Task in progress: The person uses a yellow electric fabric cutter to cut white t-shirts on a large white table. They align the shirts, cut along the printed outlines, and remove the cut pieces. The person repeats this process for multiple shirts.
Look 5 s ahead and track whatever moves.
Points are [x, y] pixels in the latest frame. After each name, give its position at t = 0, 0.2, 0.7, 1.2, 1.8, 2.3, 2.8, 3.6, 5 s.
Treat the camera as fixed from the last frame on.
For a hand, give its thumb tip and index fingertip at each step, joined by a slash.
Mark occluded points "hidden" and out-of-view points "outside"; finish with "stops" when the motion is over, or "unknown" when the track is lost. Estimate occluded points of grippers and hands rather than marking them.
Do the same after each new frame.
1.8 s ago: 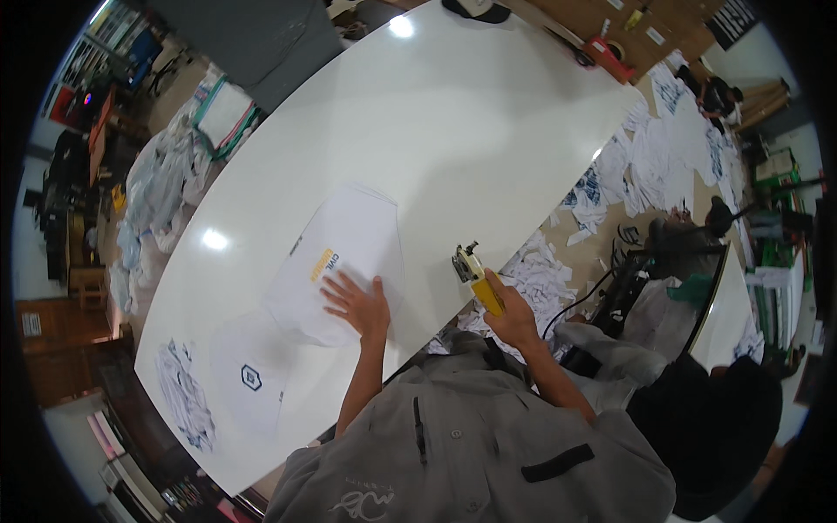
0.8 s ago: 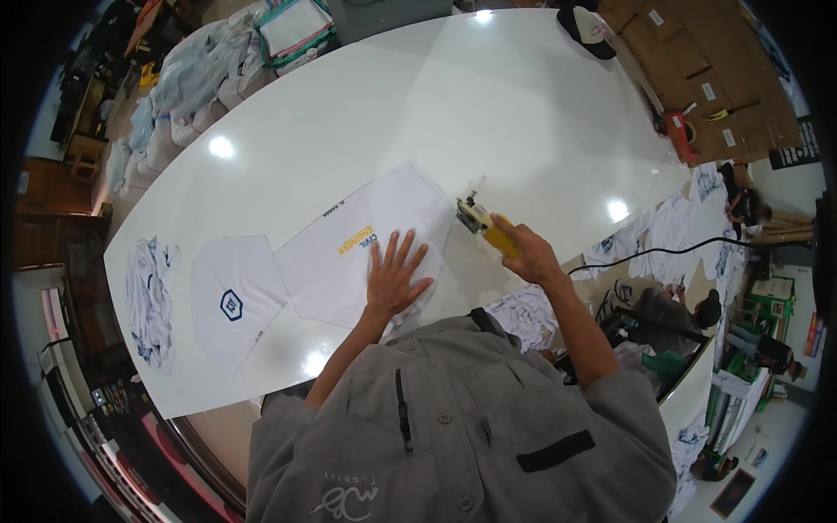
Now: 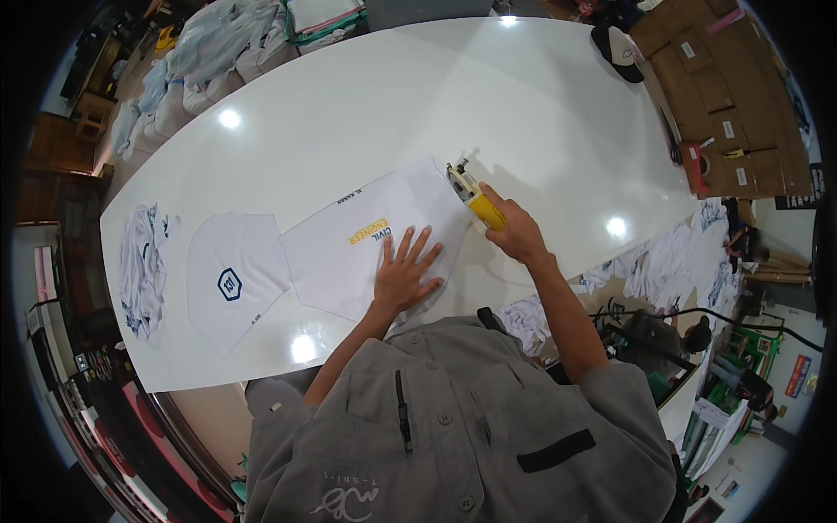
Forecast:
yellow electric fabric cutter: [479, 203] [469, 193] [454, 175] [465, 132] [552, 210] [479, 230] [448, 201] [535, 206] [457, 335]
white sleeve piece with Civil Engineer text: [377, 241] [377, 241] [377, 241] [377, 241] [390, 214] [372, 253] [371, 249] [379, 205] [363, 225]
right hand: [493, 232]/[484, 183] [486, 221]/[478, 172] [478, 209]/[468, 159] [481, 175]/[492, 128] [537, 259]/[560, 212] [484, 267]/[483, 221] [470, 235]/[464, 186] [527, 242]/[558, 201] [454, 357]/[475, 318]

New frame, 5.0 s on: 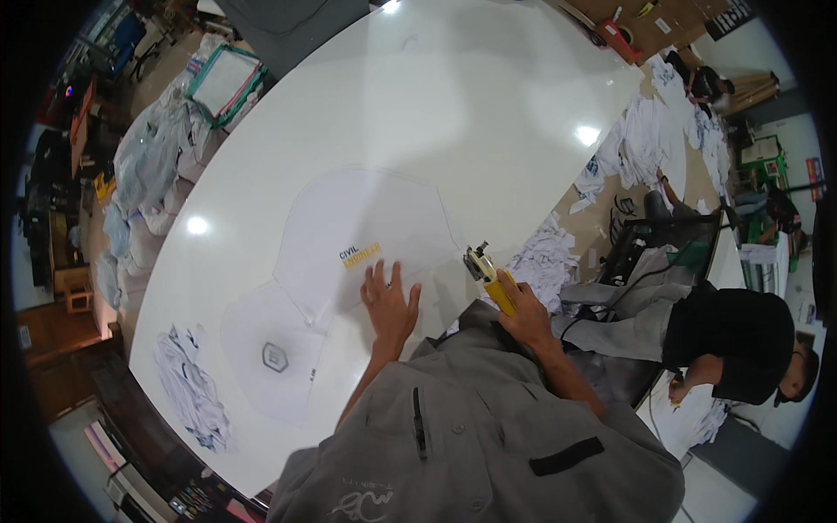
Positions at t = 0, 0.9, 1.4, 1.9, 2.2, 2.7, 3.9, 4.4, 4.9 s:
yellow electric fabric cutter: [492, 285] [480, 265] [471, 260] [455, 230] [451, 193] [532, 69] [548, 49] stops
white sleeve piece with Civil Engineer text: [362, 243] [361, 238] [361, 238] [361, 238] [361, 238] [356, 239] [390, 501] hidden hidden
white sleeve piece with hexagon logo: [272, 352] [272, 352] [272, 352] [272, 352] [272, 352] [272, 352] [272, 352] [309, 334] [503, 315]
left hand: [416, 285]/[395, 263] [437, 255]/[423, 226] [438, 255]/[424, 226] unknown
right hand: [503, 314]/[502, 269] [496, 289]/[492, 245] [487, 283]/[486, 238] [476, 257]/[479, 206] [472, 213]/[474, 162] [530, 79]/[533, 58] [443, 368]/[419, 376] [372, 312]/[375, 306] [507, 312]/[503, 305]

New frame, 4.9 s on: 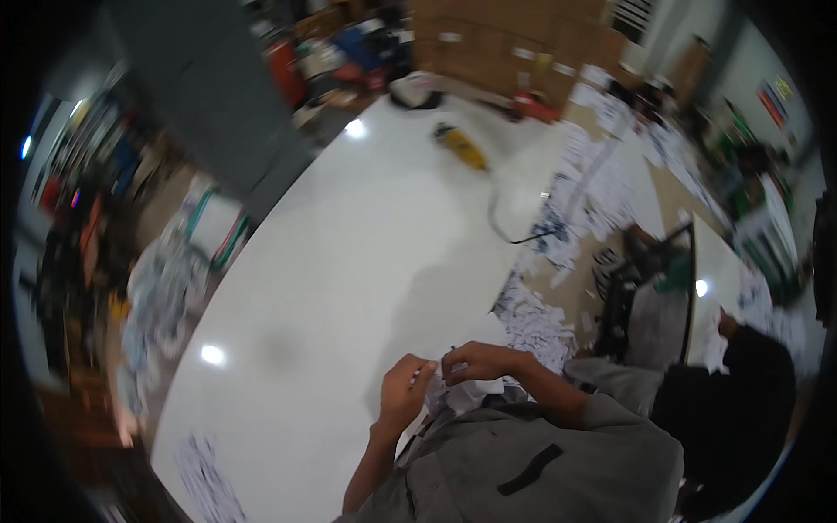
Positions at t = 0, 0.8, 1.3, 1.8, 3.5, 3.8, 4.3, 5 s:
white sleeve piece with hexagon logo: [455, 388] [574, 164] hidden hidden hidden hidden hidden hidden
large white fabric with blue crane print: [209, 480] [209, 480] [209, 480] [209, 480] [325, 356] [239, 314] [303, 364] [300, 401]
left hand: [437, 369]/[434, 368] [448, 361]/[412, 336] [396, 367]/[381, 356] [274, 459]/[261, 466] [256, 416]/[259, 401] [154, 505]/[128, 469] [307, 404]/[306, 392] outside
right hand: [455, 385]/[453, 380] [587, 184]/[591, 179] [516, 352]/[514, 350] [491, 351]/[503, 351] [361, 195]/[356, 192] [329, 145]/[327, 119] [370, 272]/[339, 281] [337, 295]/[331, 303]

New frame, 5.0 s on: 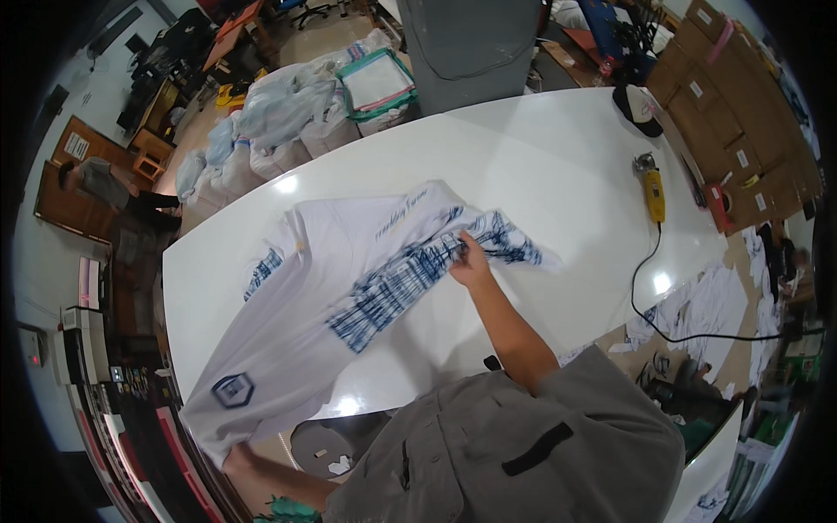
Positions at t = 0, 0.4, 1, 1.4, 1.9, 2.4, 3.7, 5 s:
yellow electric fabric cutter: [653, 191] [653, 191] [653, 191] [653, 191] [653, 191] [653, 191] [653, 191] [597, 327]
large white fabric with blue crane print: [347, 288] [329, 313] [267, 207] [299, 245] [328, 279] [330, 269] [369, 284] [359, 289]
left hand: [213, 403]/[201, 399] [160, 375]/[149, 376] [81, 380]/[76, 394] [153, 400]/[160, 384] [225, 420]/[229, 424] [308, 359]/[281, 364] [328, 410]/[300, 416] [474, 330]/[450, 309]
right hand: [463, 228]/[451, 230] [486, 141]/[466, 143] outside [494, 201]/[489, 197] [482, 256]/[492, 242] [494, 232]/[509, 225] [556, 269]/[565, 248] [594, 352]/[606, 308]

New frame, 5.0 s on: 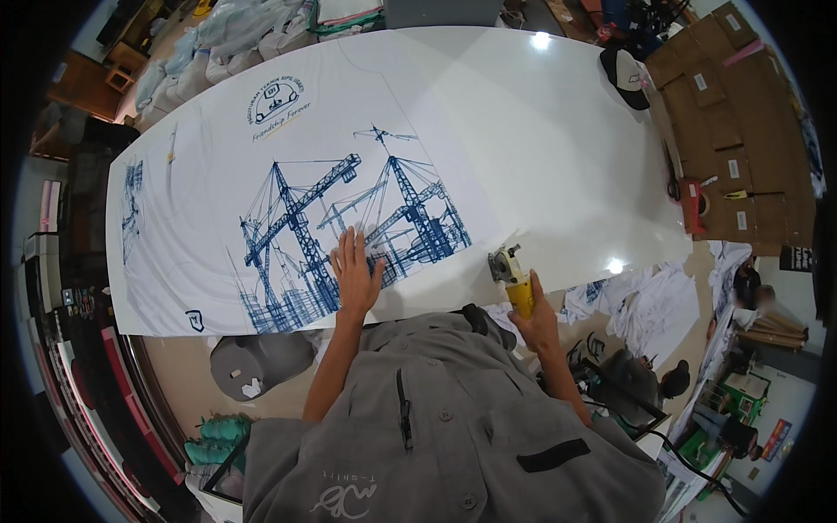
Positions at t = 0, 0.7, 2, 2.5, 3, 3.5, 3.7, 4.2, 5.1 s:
yellow electric fabric cutter: [515, 286] [490, 271] [413, 115] [382, 63] [361, 28] [360, 8] outside outside [460, 0]
white fabric offcut strip: hidden hidden hidden hidden hidden hidden hidden [455, 154] [477, 171]
left hand: [383, 260]/[360, 233] [393, 272]/[379, 241] unknown
right hand: [513, 314]/[536, 269] [502, 299]/[515, 253] [441, 156]/[446, 108] [406, 95]/[410, 54] [377, 51]/[386, 18] [372, 32]/outside [372, 21]/outside outside [471, 52]/outside

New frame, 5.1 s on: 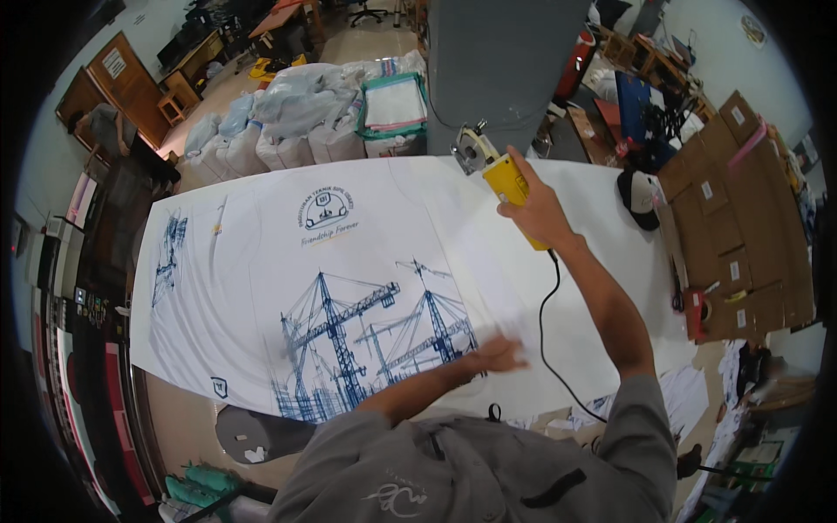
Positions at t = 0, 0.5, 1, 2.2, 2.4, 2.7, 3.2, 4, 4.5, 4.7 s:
yellow electric fabric cutter: [505, 182] [527, 304] [507, 302] [479, 267] [474, 265] [464, 257] [452, 240] [447, 204] [445, 170] [447, 174]
large white fabric with blue crane print: [307, 281] [314, 296] [315, 313] [322, 312] stops
left hand: [521, 369]/[521, 352] [432, 368]/[416, 338] [431, 398]/[410, 370] [436, 399]/[416, 371] unknown
right hand: [506, 211]/[513, 149] [527, 329]/[537, 278] [518, 324]/[507, 284] [488, 286]/[474, 245] [482, 283]/[470, 241] [471, 277]/[464, 235] [454, 259]/[456, 216] [444, 221]/[454, 181] [443, 186]/[451, 151] [448, 189]/[451, 152]

